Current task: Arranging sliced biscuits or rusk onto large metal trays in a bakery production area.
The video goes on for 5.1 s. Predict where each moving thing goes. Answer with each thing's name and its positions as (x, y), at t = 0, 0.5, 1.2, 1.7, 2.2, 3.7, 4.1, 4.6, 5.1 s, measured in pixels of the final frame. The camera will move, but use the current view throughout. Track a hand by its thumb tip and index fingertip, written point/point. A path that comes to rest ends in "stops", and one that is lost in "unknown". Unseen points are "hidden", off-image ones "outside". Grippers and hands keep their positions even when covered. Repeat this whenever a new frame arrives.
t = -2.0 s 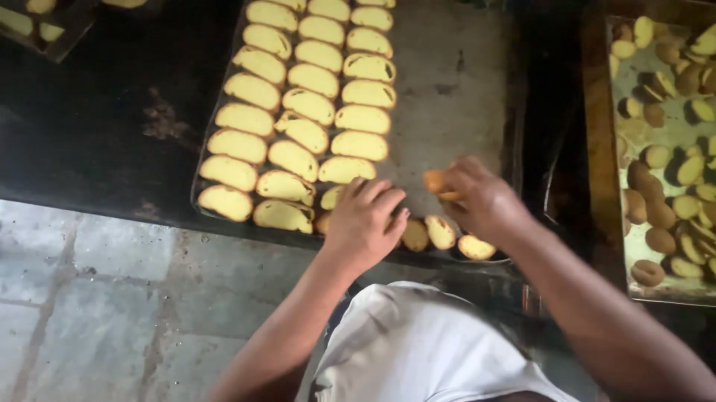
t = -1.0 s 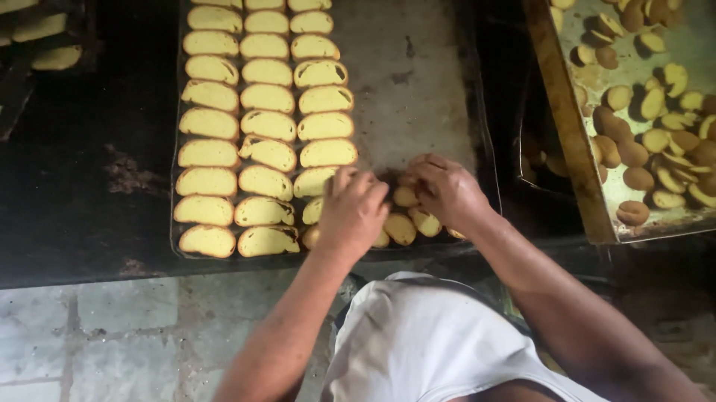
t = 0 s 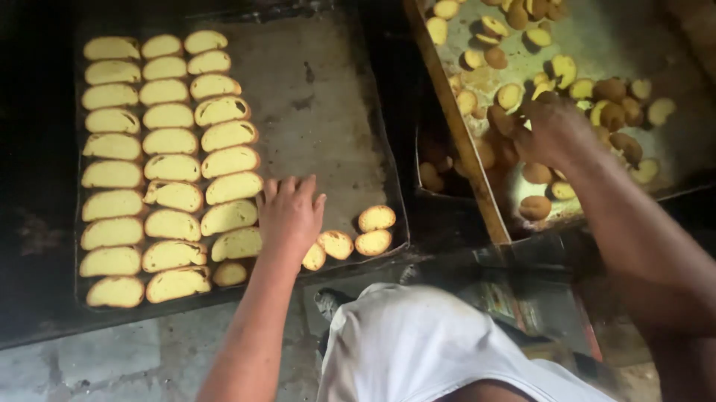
small kidney-shaped rusk slice: hidden (362, 198) (341, 203) (330, 202) (332, 210) stops
oval yellow rusk slice: hidden hidden hidden (361, 184) (361, 187) (361, 187) (361, 187) (361, 187) (347, 185)
notched rusk slice: hidden hidden hidden hidden hidden (605, 143) (368, 166) (372, 179) (379, 180)
left hand: (320, 200)/(312, 185) (311, 174)/(314, 166) (333, 227)/(346, 212) (321, 222)/(327, 206) (366, 226)/(371, 211) (309, 238)/(312, 223) (284, 242)/(287, 230) (277, 243)/(277, 231) (335, 243)/(341, 226)
right hand: (509, 124)/(525, 108) (371, 204)/(366, 192) (502, 159)/(508, 126) (368, 209)/(352, 190) (583, 158)/(574, 150) (603, 145)/(616, 127) (374, 161)/(372, 145) (375, 168)/(377, 158) (364, 200)/(349, 186)

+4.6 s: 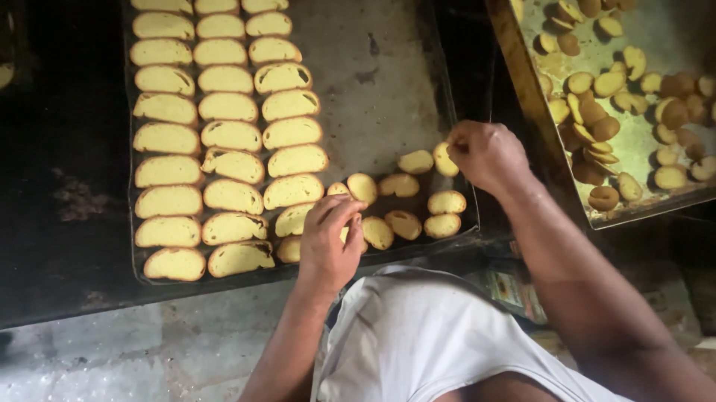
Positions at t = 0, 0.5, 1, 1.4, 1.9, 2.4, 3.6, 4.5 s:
small brown-backed rusk slice: hidden hidden hidden hidden (412, 169) (376, 169) (384, 164) (393, 166)
left hand: (358, 217)/(361, 205) (411, 221)/(420, 203) (446, 211)/(454, 195) (414, 230)/(419, 211) (353, 253)/(355, 231) (369, 232)/(371, 212) (380, 166)/(376, 163) (387, 166)/(386, 159)
right hand: (448, 147)/(450, 137) (438, 179)/(425, 163) (614, 137)/(605, 128) (630, 141)/(639, 126) (419, 175)/(423, 161) (422, 183)/(424, 171) (653, 163)/(655, 160) (662, 160)/(657, 163)

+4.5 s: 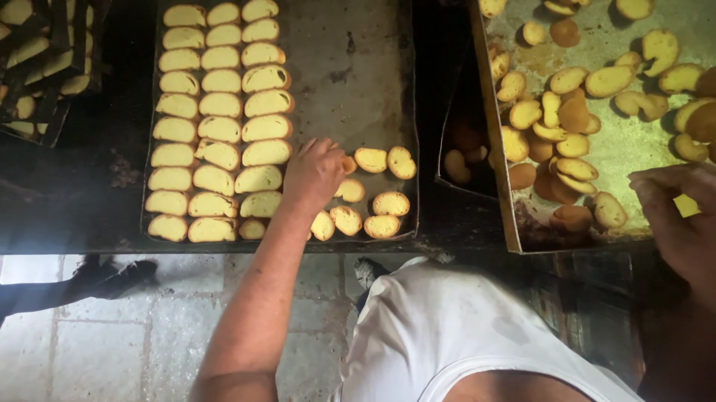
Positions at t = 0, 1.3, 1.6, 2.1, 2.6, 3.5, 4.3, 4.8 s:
small round rusk end: hidden hidden outside outside (704, 135) (305, 158) (326, 148) (326, 148)
small oval rusk end: hidden hidden hidden hidden hidden (356, 212) (302, 161) (302, 161)
left hand: (341, 164)/(341, 157) (531, 218)/(559, 195) (445, 221)/(455, 199) (375, 224)/(379, 206) (356, 230)/(361, 215) (293, 157)/(297, 141) (237, 200)/(233, 187) (268, 227)/(263, 211)
right hand: (642, 183)/(640, 185) outside outside outside (673, 153)/(691, 147) (351, 225)/(350, 208) (350, 164)/(345, 154) (609, 45)/(615, 43)

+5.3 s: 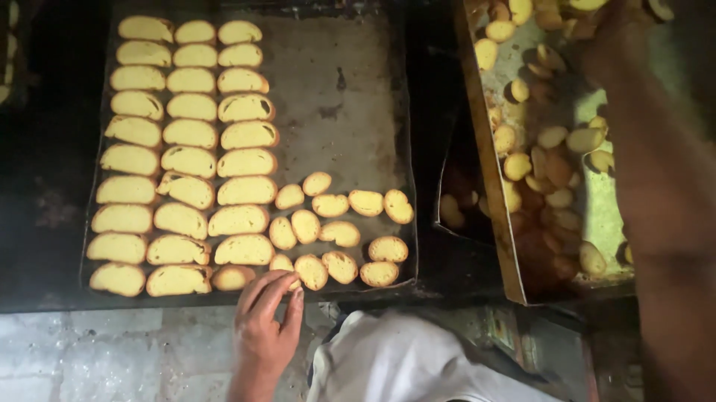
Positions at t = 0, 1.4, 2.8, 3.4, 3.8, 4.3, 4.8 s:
small golden rusk end: hidden hidden hidden hidden hidden (576, 220) (490, 239)
left hand: (298, 290)/(294, 274) (270, 276)/(266, 261) (403, 295)/(401, 284) (508, 256)/(510, 242) (549, 213)/(558, 196) (581, 230)/(588, 216) (507, 247)/(509, 231)
right hand: (590, 40)/(616, 6) (373, 164)/(373, 154) (569, 200)/(557, 171) (662, 214)/(658, 198) (657, 230)/(659, 220) (662, 231)/(667, 223) (668, 200)/(674, 189)

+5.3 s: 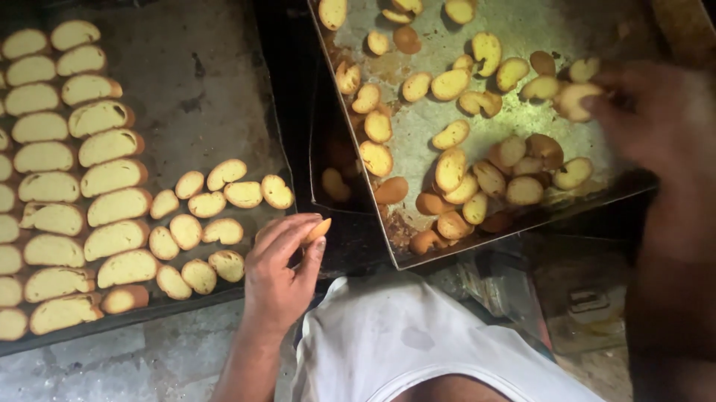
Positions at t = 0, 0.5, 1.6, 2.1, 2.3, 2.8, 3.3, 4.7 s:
small golden rusk end: (318, 230) (326, 227) (323, 239) (274, 204) (249, 156) (247, 171) stops
plump kidney-shaped rusk slice: (577, 102) (526, 176) (595, 119) (478, 152) (433, 165) (327, 195) (243, 140) (243, 141)
left hand: (319, 238)/(317, 222) (329, 234)/(328, 218) (326, 245)/(323, 229) (278, 217)/(269, 206) (245, 167)/(241, 159) (176, 221)/(171, 204) (81, 289)/(64, 272) (248, 252)/(250, 235)
right hand: (583, 103)/(600, 85) (536, 174)/(530, 152) (604, 117)/(611, 109) unknown

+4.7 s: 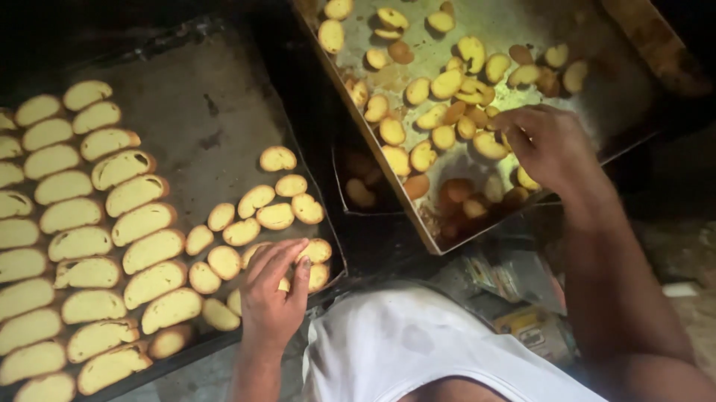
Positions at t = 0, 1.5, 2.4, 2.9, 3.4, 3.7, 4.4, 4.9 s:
chipped rusk slice: hidden hidden hidden (224, 152) (171, 214) stops
left hand: (306, 258)/(305, 242) (212, 326)/(203, 313) (255, 329)/(248, 313) (229, 327)/(219, 315) (191, 352)/(181, 341) (194, 345)/(186, 333) (293, 303)/(288, 291) (275, 315)/(268, 308)
right hand: (507, 121)/(498, 115) (296, 68)/(290, 62) unknown

